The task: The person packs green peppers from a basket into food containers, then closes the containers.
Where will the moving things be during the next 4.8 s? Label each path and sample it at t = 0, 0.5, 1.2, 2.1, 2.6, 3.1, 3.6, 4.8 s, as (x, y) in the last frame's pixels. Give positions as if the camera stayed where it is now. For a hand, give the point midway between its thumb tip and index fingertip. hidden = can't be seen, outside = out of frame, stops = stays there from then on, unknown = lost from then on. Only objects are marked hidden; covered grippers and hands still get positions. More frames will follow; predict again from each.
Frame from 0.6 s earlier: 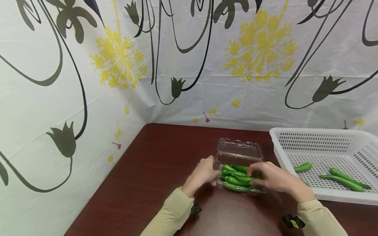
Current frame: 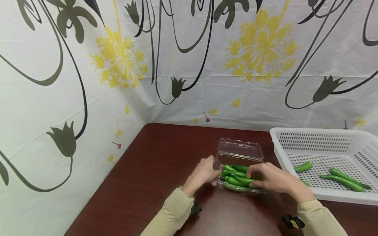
curved green pepper: (245, 179) (242, 181) (242, 182) (242, 186) (242, 186) (242, 186) (244, 186) (247, 185)
right hand: (252, 182) (249, 183) (249, 185) (250, 187) (251, 187) (251, 185) (252, 181) (268, 164)

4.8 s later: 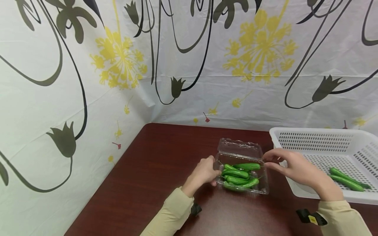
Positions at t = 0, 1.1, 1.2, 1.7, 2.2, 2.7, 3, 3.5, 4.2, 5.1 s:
right hand: (268, 163) (289, 153) (290, 152) (293, 152) (295, 153) (296, 155) (297, 155) (297, 158) (296, 162) (297, 170)

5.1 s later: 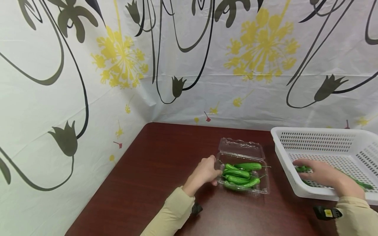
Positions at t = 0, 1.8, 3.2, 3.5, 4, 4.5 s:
slender green pepper: (304, 169) (304, 177) (306, 159) (308, 156) (308, 153) (305, 152)
right hand: (298, 170) (308, 180) (303, 160) (306, 157) (305, 153) (303, 152)

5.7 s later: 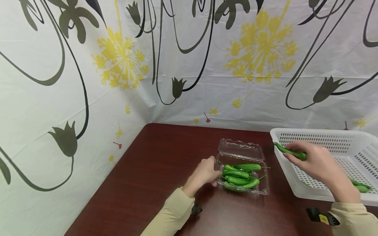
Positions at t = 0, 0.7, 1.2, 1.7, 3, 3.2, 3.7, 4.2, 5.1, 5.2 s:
slender green pepper: (289, 152) (276, 154) (268, 157) (261, 159) (248, 165) (245, 167) (242, 169) (239, 173) stops
right hand: (288, 154) (277, 156) (268, 158) (263, 160) (250, 166) (248, 167) (246, 170) (243, 174) (241, 176) (241, 176)

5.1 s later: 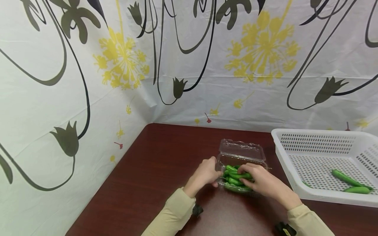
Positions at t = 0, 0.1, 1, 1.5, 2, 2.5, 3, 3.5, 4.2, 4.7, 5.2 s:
right hand: (242, 177) (242, 177) (244, 177) (246, 174) (256, 165) (266, 160) (274, 156) (285, 152) (298, 149) (303, 151) (306, 157)

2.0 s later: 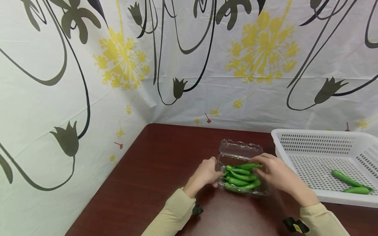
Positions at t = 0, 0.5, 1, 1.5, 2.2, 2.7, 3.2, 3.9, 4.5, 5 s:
right hand: (256, 165) (266, 160) (274, 156) (285, 152) (297, 149) (303, 151) (306, 157) (308, 167) (308, 172) (307, 176)

